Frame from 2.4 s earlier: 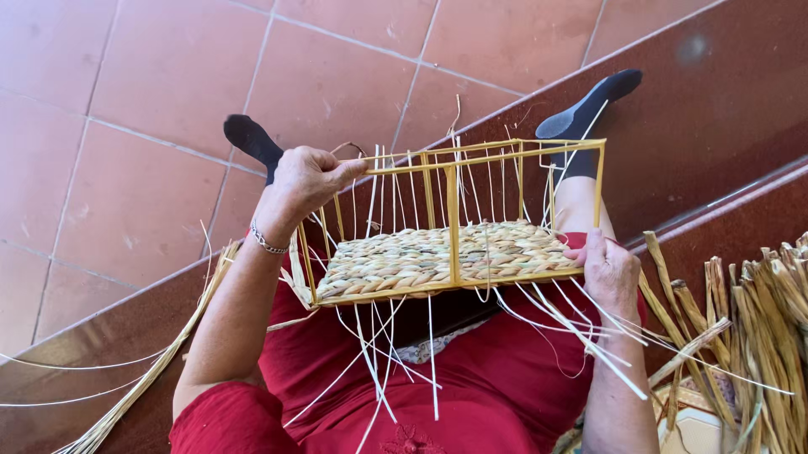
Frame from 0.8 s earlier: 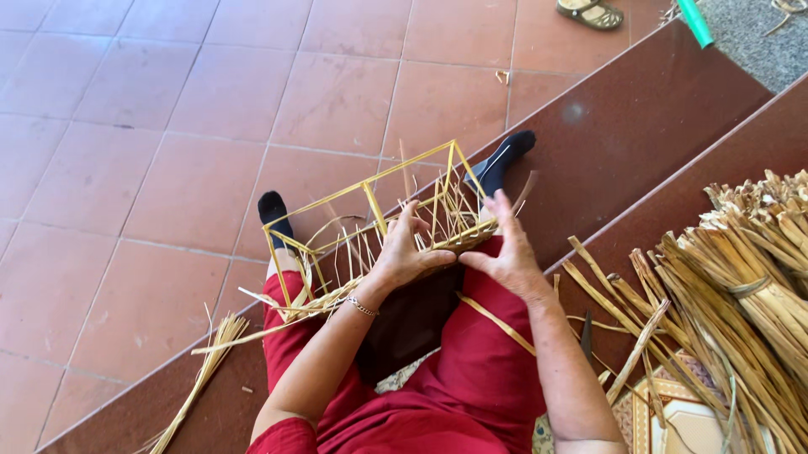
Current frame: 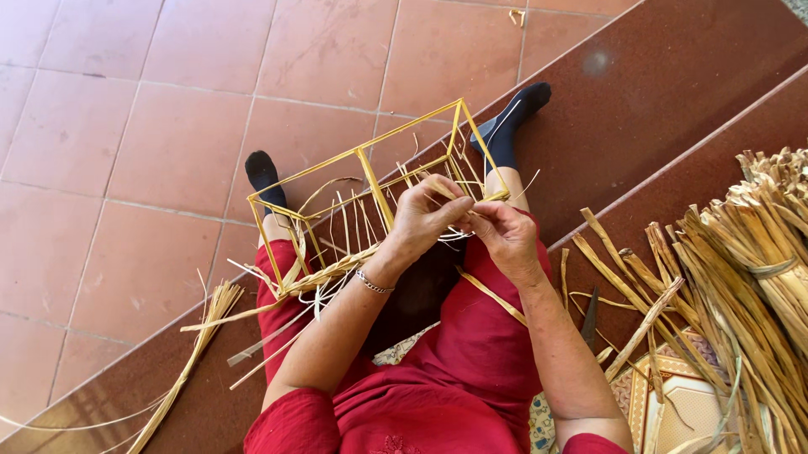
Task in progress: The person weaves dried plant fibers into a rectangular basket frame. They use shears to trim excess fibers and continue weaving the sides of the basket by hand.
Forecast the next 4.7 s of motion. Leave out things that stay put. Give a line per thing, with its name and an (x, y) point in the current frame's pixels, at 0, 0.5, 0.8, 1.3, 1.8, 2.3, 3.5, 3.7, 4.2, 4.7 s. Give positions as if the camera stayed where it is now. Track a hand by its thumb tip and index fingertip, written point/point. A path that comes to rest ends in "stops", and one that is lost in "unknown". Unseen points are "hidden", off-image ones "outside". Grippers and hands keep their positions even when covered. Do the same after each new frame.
yellow basket frame with woven base: (376, 204) (378, 195) (383, 194) (379, 192) (376, 194) (381, 186) (382, 197) (378, 201) (371, 213) (378, 221)
left hand: (467, 198)/(462, 197) (439, 222)/(433, 218) (439, 241)/(446, 229) (451, 209)/(463, 190) (449, 201)/(453, 201) (418, 142)/(418, 142) (450, 272)/(451, 240) (416, 376)/(428, 357) (323, 325)/(307, 305) (328, 289)/(326, 286)
right hand: (472, 216)/(470, 203) (463, 218)/(461, 210) (468, 222)/(475, 223) (471, 210)/(476, 213) (515, 174)/(517, 160) (489, 209)/(509, 166) (503, 192)/(514, 174) (458, 246)/(460, 230) (334, 306)/(321, 254) (334, 285)/(339, 282)

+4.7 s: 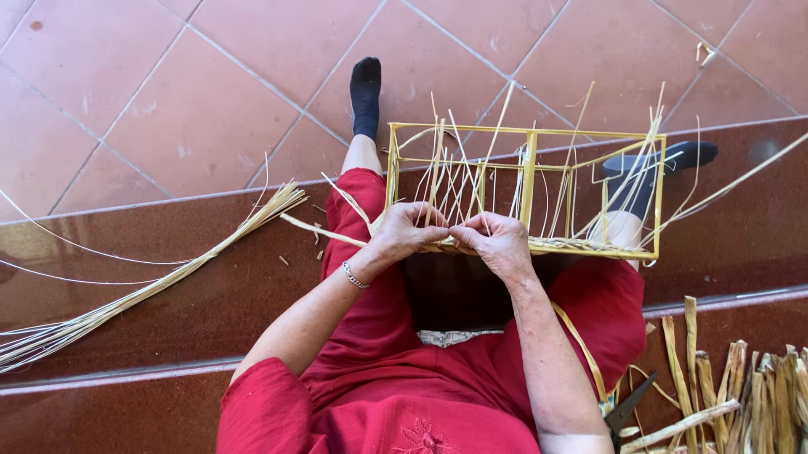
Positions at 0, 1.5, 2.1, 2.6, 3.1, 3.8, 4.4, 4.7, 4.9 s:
yellow basket frame with woven base: (523, 192) (538, 206) (535, 204) (536, 203) (536, 215) (537, 197) (538, 201) (543, 196) (553, 195)
left hand: (447, 233)/(444, 229) (439, 258)/(444, 251) (433, 277)/(441, 260) (438, 272)/(441, 258) (450, 258)/(444, 242) (421, 283)/(464, 243) (482, 286)/(499, 251) (509, 274)/(507, 259) (492, 262)/(486, 256)
right hand: (457, 232)/(461, 232) (452, 272)/(444, 252) (446, 274)/(448, 284) (447, 281)/(448, 288) (454, 213)/(447, 223) (471, 287)/(499, 229) (475, 284)/(475, 251) (471, 286)/(486, 252) (484, 277)/(496, 267)

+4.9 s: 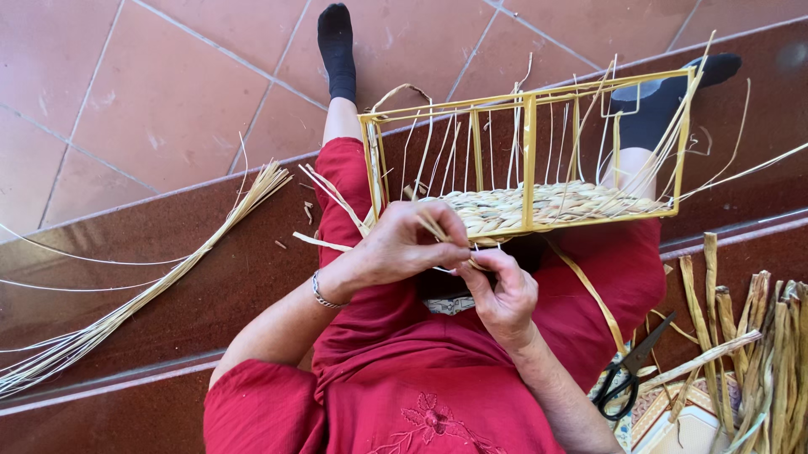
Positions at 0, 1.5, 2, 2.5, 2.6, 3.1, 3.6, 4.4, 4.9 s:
yellow basket frame with woven base: (525, 161) (520, 164) (516, 167) (512, 156) (508, 159) (516, 158) (516, 172) (513, 199) (495, 212)
left hand: (463, 254)/(456, 248) (417, 222)/(425, 211) (452, 241)/(449, 234) (415, 163)/(418, 160) (409, 154)/(417, 144) (364, 198)/(364, 177) (399, 268)/(400, 239) (405, 239)/(415, 228) (417, 201)/(414, 196)
right hand: (460, 265)/(472, 253) (465, 243)/(471, 250) (466, 256)/(471, 249) (494, 238)/(487, 217) (491, 240)/(486, 220) (482, 233)/(489, 215) (488, 238)/(498, 241) (477, 282)/(478, 262) (474, 282)/(473, 266)

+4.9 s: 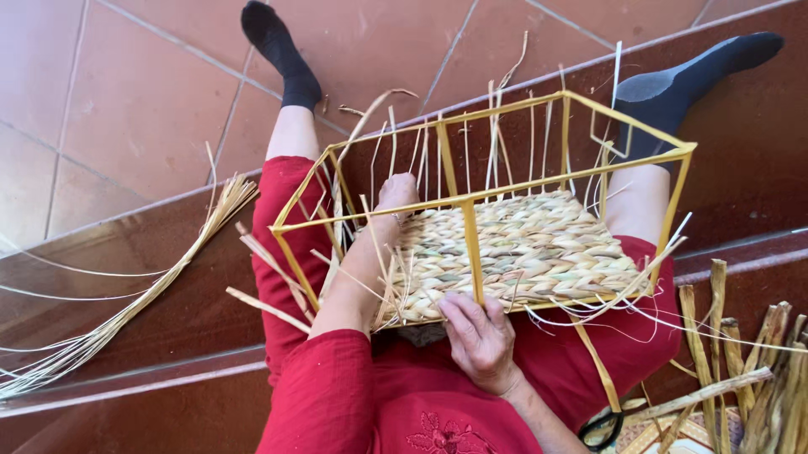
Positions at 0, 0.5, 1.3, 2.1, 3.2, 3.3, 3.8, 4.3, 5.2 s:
yellow basket frame with woven base: (486, 212) (498, 209) (493, 201) (496, 195) (473, 192) (481, 188) (478, 168) (463, 134) (510, 155)
long flat dried fiber strip: (598, 363) (598, 363) (598, 363) (598, 363) (598, 363) (598, 363) (598, 363) (598, 363) (528, 326)
left hand: (410, 192)/(408, 186) (423, 198)/(423, 194) (407, 168)/(408, 161) (407, 163)/(403, 159) (347, 279)/(342, 274) (336, 274)/(327, 260) (379, 280)/(376, 275) (368, 252)/(356, 231) (506, 299)/(520, 296)
right hand: (449, 305)/(444, 292) (452, 306)/(448, 293) (454, 305)/(450, 288) (452, 291)/(448, 273) (433, 272)/(435, 259) (438, 268)/(440, 257) (459, 254)/(465, 254) (502, 352)/(519, 352) (568, 377)/(582, 377)

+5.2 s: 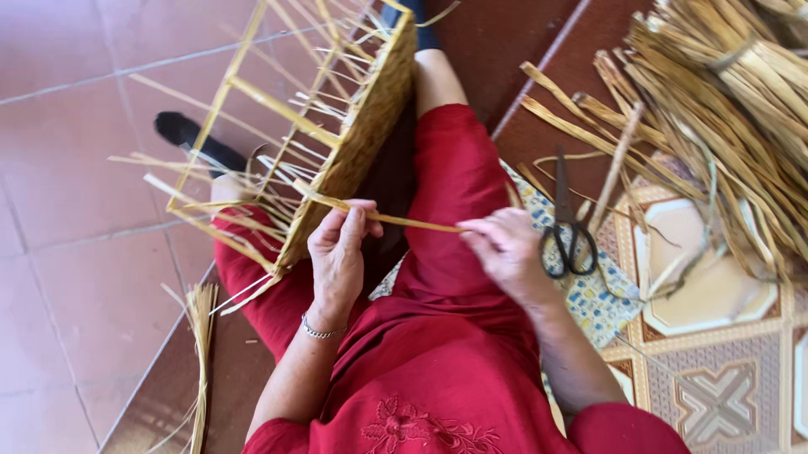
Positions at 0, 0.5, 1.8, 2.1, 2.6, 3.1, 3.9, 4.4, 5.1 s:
yellow basket frame with woven base: (297, 126) (297, 126) (297, 126) (297, 126) (325, 119) (334, 119) (329, 118) (328, 117) (321, 123)
long flat dried fiber strip: (404, 222) (412, 215) (460, 255) (462, 254) (482, 247) (476, 251) (458, 257) stops
left hand: (356, 212)/(369, 204) (277, 218)/(282, 205) (315, 304)/(308, 296) (274, 297)/(262, 290) (215, 290)/(208, 272) (274, 249)/(270, 242) (300, 249)/(298, 248) (284, 262)/(269, 226) (303, 273)/(284, 255)
right hand: (461, 236)/(464, 226) (569, 220)/(575, 217) (343, 274)/(344, 271) (333, 269)/(328, 258) (329, 246)/(332, 245) (320, 250)/(332, 248) (316, 259)/(319, 250) (351, 265)/(355, 261) (334, 249)/(338, 246)

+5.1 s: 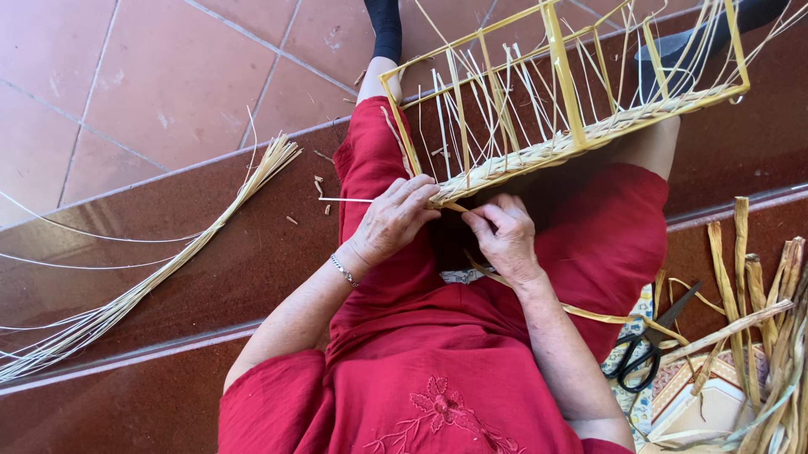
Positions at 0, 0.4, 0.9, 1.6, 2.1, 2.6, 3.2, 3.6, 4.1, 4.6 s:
long flat dried fiber strip: (583, 314) (522, 290) (585, 318) (583, 320) (582, 317) (592, 320) (589, 317) (597, 318) (585, 316) (587, 321)
left hand: (435, 218)/(437, 191) (433, 212)/(434, 191) (435, 206)/(450, 187) (459, 187)/(457, 181) (451, 199)/(462, 189) (455, 218)/(450, 202) (450, 191)/(447, 193) (456, 199)/(449, 194) (442, 188)/(439, 189) (441, 201)/(439, 178)
right hand: (467, 214)/(473, 215) (499, 219)/(488, 208) (461, 219)/(458, 222) (462, 203)/(473, 206) (459, 214)/(470, 208) (465, 214)/(474, 210) (514, 220)/(517, 224) (489, 223)/(507, 198) (467, 217)/(478, 218) (463, 220)/(463, 229)

